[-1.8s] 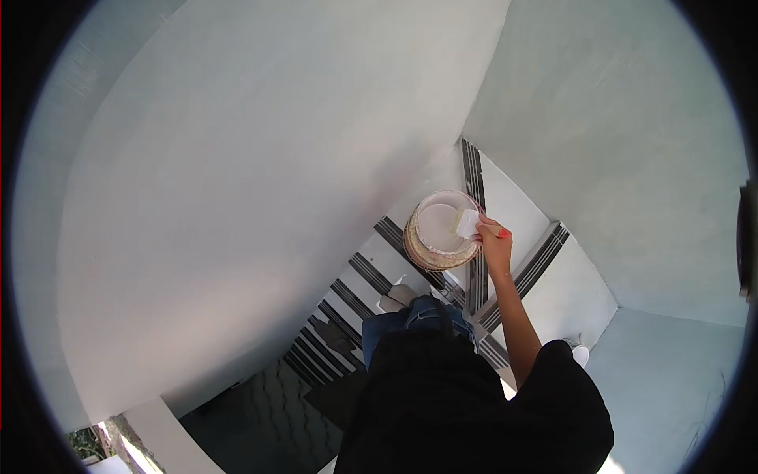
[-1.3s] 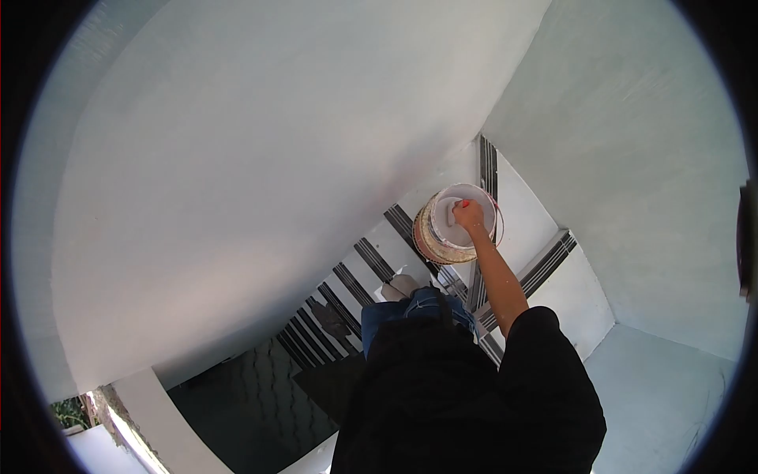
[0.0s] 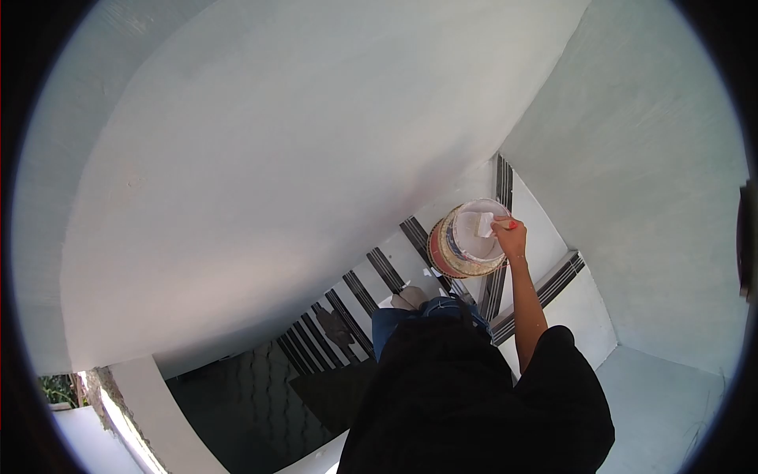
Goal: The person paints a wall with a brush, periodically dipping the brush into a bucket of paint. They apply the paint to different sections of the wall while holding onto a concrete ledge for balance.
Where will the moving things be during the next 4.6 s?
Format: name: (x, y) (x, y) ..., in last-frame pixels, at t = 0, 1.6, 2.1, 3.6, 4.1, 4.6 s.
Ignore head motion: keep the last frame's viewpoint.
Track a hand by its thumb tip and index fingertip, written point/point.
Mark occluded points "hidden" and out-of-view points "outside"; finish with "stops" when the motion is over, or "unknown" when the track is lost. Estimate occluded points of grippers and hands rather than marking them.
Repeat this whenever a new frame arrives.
paintbrush with red-tipped wooden handle: (491, 225) (526, 210) (251, 86) hidden hidden hidden
left hand: (215, 473)/outside outside outside outside outside (253, 468)/(258, 472)
right hand: (493, 224)/(496, 218) (533, 204)/(531, 205) (242, 72)/(237, 57) unknown

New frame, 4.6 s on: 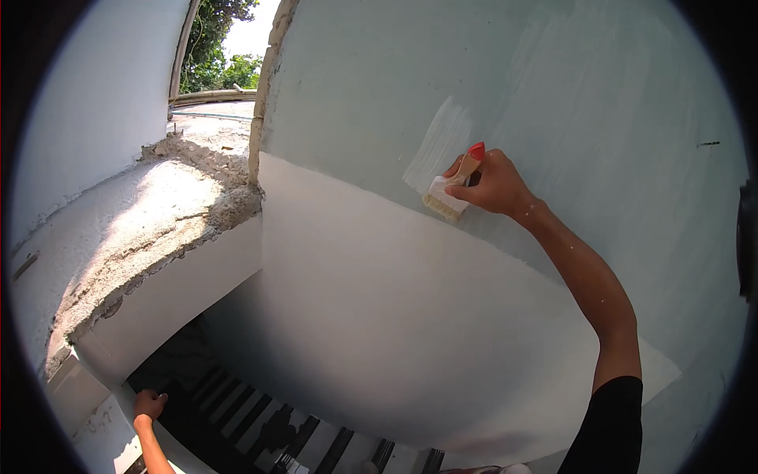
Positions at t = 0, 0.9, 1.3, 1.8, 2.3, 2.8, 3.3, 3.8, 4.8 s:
paintbrush with red-tipped wooden handle: (454, 185) (433, 222) (450, 144) outside (405, 223) (466, 13) (403, 177) (457, 35) (418, 259)
right hand: (453, 190)/(454, 180) (432, 239)/(424, 226) (449, 149)/(444, 138) outside (416, 226)/(416, 223) (463, 16)/(461, 6) (406, 189)/(407, 184) (456, 35)/(456, 25) (420, 263)/(420, 258)

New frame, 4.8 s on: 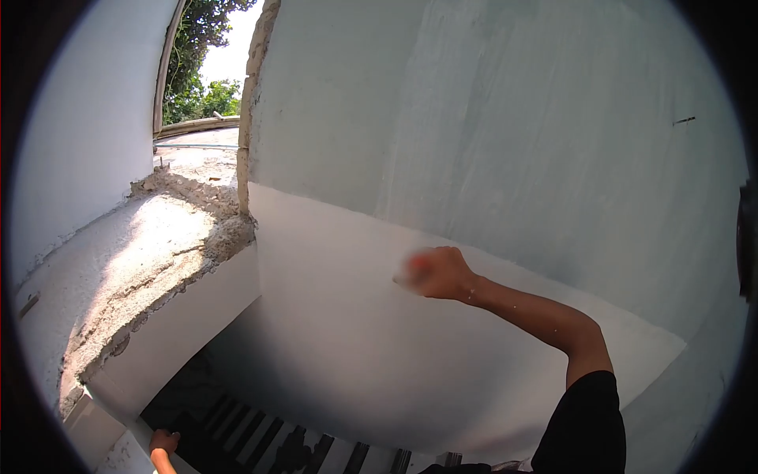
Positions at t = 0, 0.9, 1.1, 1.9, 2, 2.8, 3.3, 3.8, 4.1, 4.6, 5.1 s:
paintbrush with red-tipped wooden handle: (411, 271) (448, 245) (448, 211) (499, 61) (510, 13) outside outside outside (463, 122) (416, 230) outside
right hand: (413, 275)/(412, 270) (450, 255)/(443, 249) (457, 216)/(447, 212) (501, 52)/(491, 41) (510, 18)/(503, 6) (508, 0)/outside outside outside (465, 132)/(459, 121) (424, 234)/(430, 234) outside

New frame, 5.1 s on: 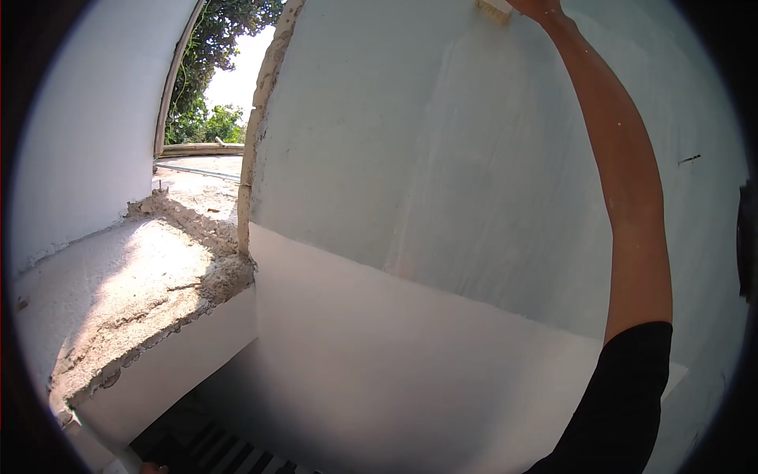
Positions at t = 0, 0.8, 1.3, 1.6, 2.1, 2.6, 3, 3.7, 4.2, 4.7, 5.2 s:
paintbrush with red-tipped wooden handle: (496, 6) (461, 96) (430, 171) (385, 330) (415, 139) (412, 138) (344, 313) (410, 139) (463, 13) (440, 133) (402, 365)
right hand: outside outside (429, 186)/(427, 166) (385, 338)/(382, 320) (411, 137)/(431, 143) (412, 147)/(404, 128) (364, 312)/(365, 309) outside (473, 25)/(464, 14) (442, 145)/(442, 130) (414, 368)/(403, 361)

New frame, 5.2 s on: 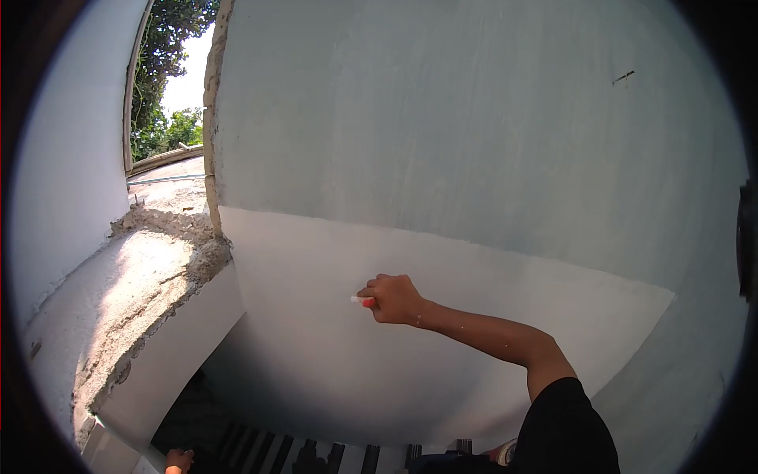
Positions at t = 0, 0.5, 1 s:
paintbrush with red-tipped wooden handle: (361, 300) (392, 284) (426, 267)
right hand: (372, 301)/(362, 296) outside (428, 270)/(421, 259)

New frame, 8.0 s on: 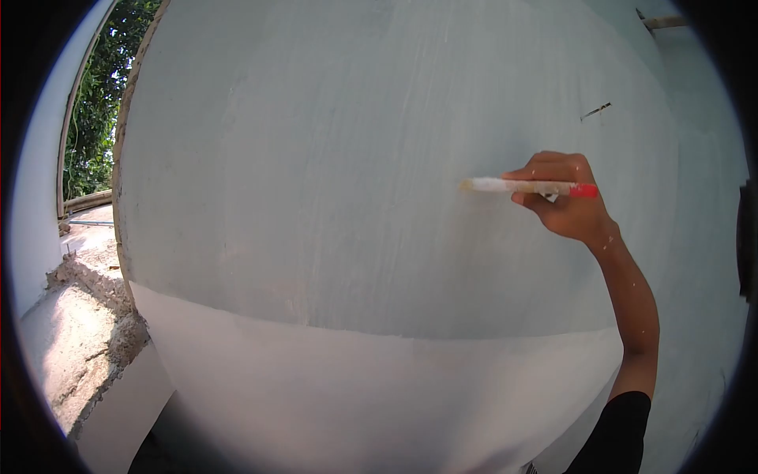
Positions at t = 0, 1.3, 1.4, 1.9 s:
paintbrush with red-tipped wooden handle: hidden (470, 377) (495, 334) (436, 438)

